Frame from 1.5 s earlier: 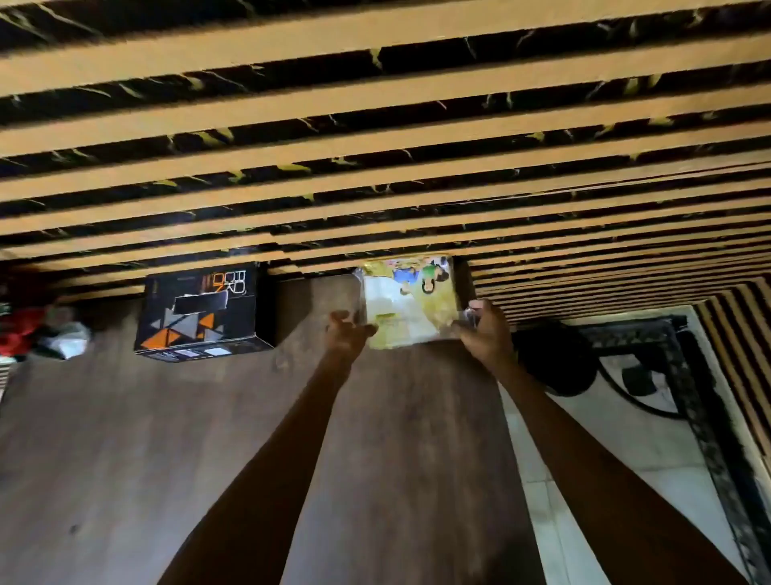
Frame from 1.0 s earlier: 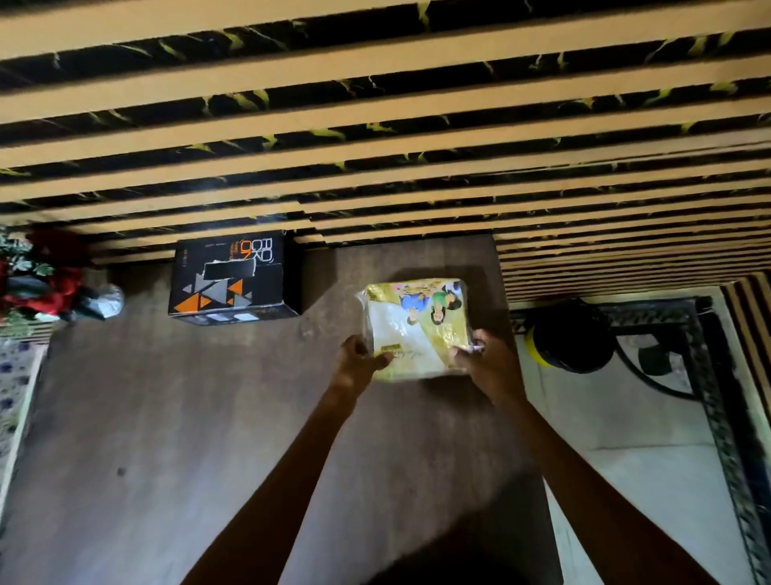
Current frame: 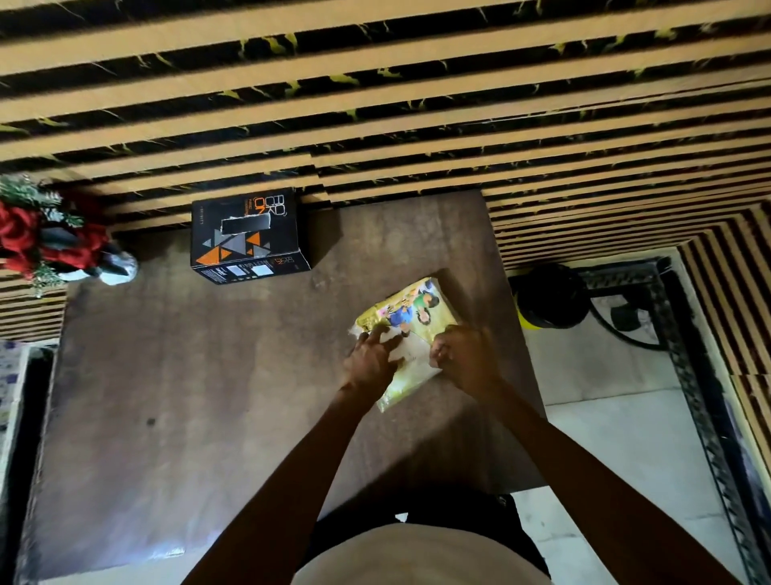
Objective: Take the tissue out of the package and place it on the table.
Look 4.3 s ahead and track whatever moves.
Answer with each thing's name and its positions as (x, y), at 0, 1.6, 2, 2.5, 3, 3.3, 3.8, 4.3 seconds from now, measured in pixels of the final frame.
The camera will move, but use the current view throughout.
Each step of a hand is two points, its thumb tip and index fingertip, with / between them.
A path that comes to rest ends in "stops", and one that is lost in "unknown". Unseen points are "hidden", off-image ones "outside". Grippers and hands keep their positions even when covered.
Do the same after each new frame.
clear and yellow plastic tissue package: (406, 339) (424, 345) (425, 340) (425, 338) (428, 343) (399, 337) (426, 337) (441, 319)
stack of white tissues with orange border: (406, 343) (422, 348) (426, 343) (422, 339) (418, 343) (441, 344) (544, 325) (464, 407)
left hand: (402, 361)/(403, 332) (434, 408)/(453, 410) (444, 397)/(456, 379) (391, 354)/(378, 340) (376, 340)/(382, 339) (348, 332)/(343, 330) (386, 389)/(395, 351) (398, 362)/(405, 336)
right hand: (436, 363)/(433, 361) (481, 405)/(474, 398) (461, 376)/(461, 369) (445, 342)/(457, 336) (433, 330)/(429, 337) (461, 348)/(460, 338) (568, 328)/(589, 308) (486, 401)/(482, 375)

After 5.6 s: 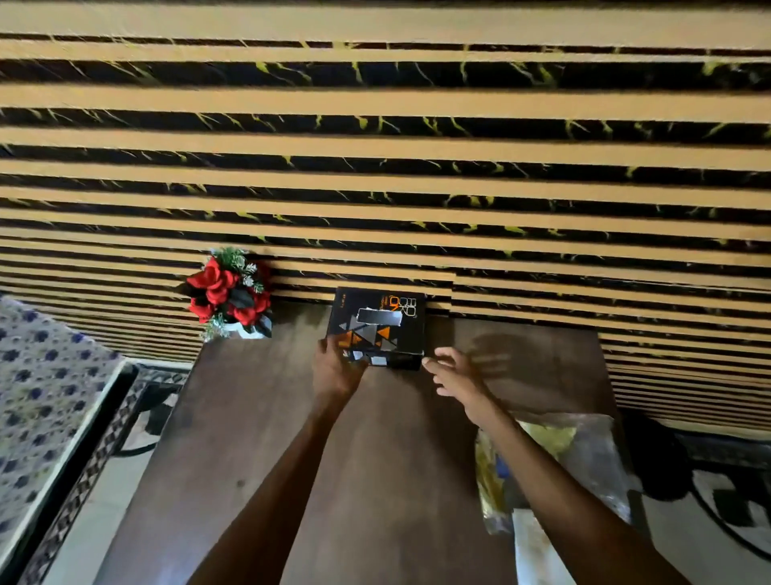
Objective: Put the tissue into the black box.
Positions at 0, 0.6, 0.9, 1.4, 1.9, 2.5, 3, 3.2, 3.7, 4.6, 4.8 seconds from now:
stack of white tissues with orange border: (548, 552) (548, 552) (548, 552) (548, 552) (548, 552) (548, 552) (565, 576) (560, 570) (557, 582) (469, 524) (466, 526)
black box with orange and gray triangles: (377, 327) (375, 355) (365, 441) (360, 471) (359, 471) (358, 470) (351, 475) (351, 477) (350, 483) (355, 486) (356, 486)
left hand: (367, 363)/(349, 341) (339, 380)/(330, 361) (320, 488)/(309, 456) (386, 535)/(386, 434) (383, 530)/(394, 431) (422, 493)/(427, 468) (435, 555)/(434, 461) (441, 567)/(438, 464) (426, 581)/(437, 466) (417, 568)/(442, 461) (417, 563)/(441, 461)
right hand: (423, 361)/(432, 355) (393, 386)/(422, 363) (382, 504)/(407, 459) (401, 550)/(424, 434) (418, 456)/(426, 455) (458, 484)/(463, 478) outside/(647, 576) outside/(629, 584) outside (501, 559)/(492, 534) (499, 550)/(493, 522)

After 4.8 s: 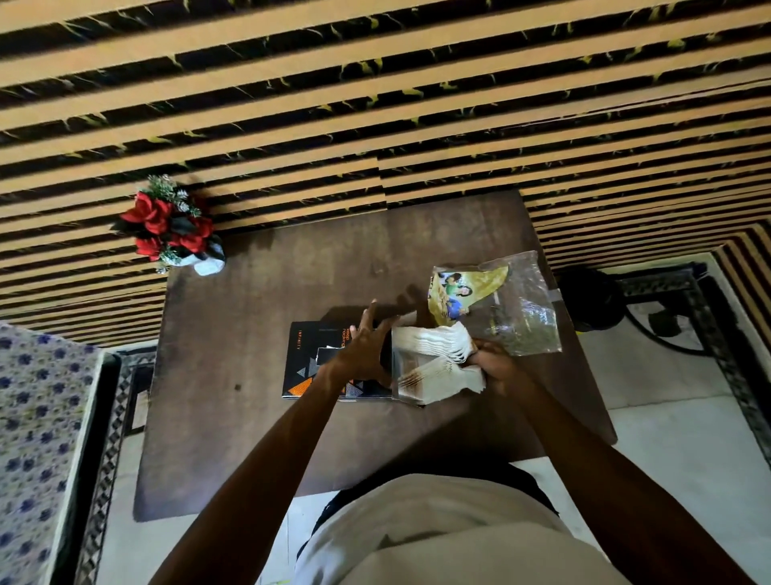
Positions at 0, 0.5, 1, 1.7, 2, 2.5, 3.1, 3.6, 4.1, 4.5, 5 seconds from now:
stack of white tissues with orange border: (436, 363) (430, 357) (433, 359) (430, 360) (421, 365) (416, 362) (412, 366) (409, 366) (406, 366) (401, 364) (399, 364)
left hand: (396, 387)/(400, 312) (397, 357)/(397, 335) (398, 366)/(397, 367) (398, 390)/(400, 335) (393, 396)/(400, 338) (361, 404)/(374, 318) (363, 401)/(372, 317) (363, 400)/(372, 317) (361, 403)/(381, 328) stops
right hand: (460, 365)/(454, 350) (446, 357)/(442, 352) (442, 357)/(448, 343) (432, 384)/(454, 345) (415, 374)/(429, 357) (415, 368)/(413, 358) (409, 362)/(406, 353) (393, 357)/(399, 351) (397, 366)/(399, 349) (383, 380)/(393, 350) (371, 390)/(397, 346)

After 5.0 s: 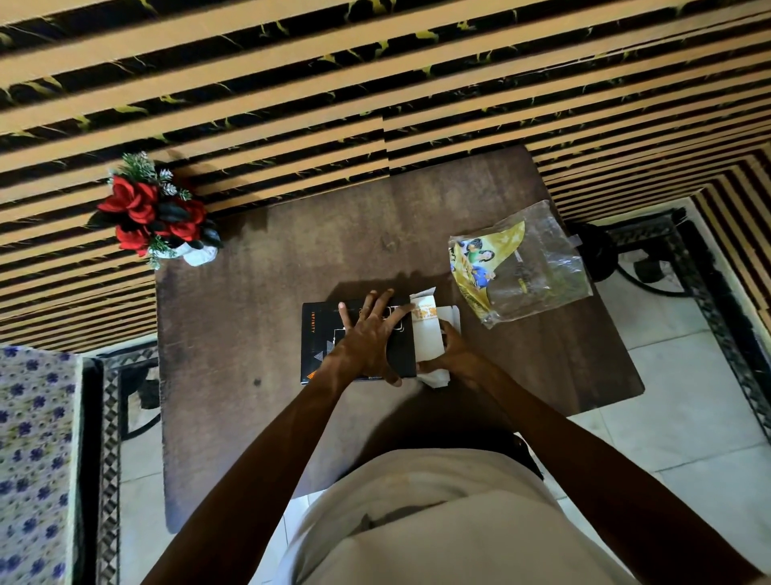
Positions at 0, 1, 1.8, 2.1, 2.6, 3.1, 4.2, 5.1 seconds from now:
black box with orange and gray triangles: (358, 341) (358, 340) (355, 339) (359, 343) (361, 341) (356, 341) (354, 340) (340, 201)
left hand: (400, 384)/(407, 303) (400, 385)/(408, 299) (399, 382)/(404, 296) (419, 383)/(407, 298) (433, 372)/(415, 294) (423, 361)/(416, 304) (323, 336)/(320, 339) (314, 203)/(288, 192)
right hand: (411, 372)/(425, 322) (413, 367)/(418, 323) (405, 340)/(405, 322) (451, 335)/(462, 325) (449, 337)/(454, 327) (449, 346)/(453, 331) (390, 329)/(399, 315) (370, 197)/(379, 184)

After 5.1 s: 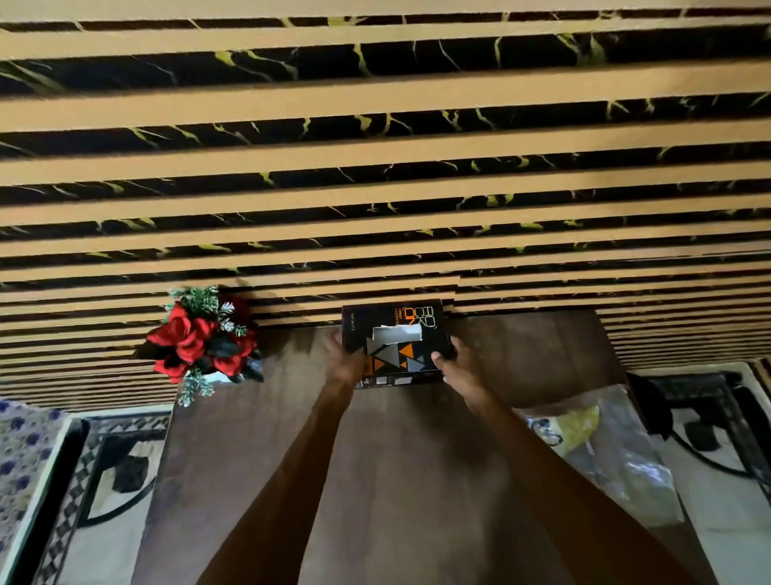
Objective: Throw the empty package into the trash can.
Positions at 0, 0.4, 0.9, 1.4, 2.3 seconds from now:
clear and yellow plastic tissue package: (602, 452) (589, 454) (591, 465) (674, 525) (749, 430)
left hand: (372, 352)/(346, 331) (485, 416)/(487, 399) (598, 498)/(591, 474) (711, 570)/(690, 490) outside/(770, 421)
right hand: (434, 355)/(443, 337) (538, 451)/(540, 441) (635, 527)/(651, 478) (751, 561)/(730, 528) outside

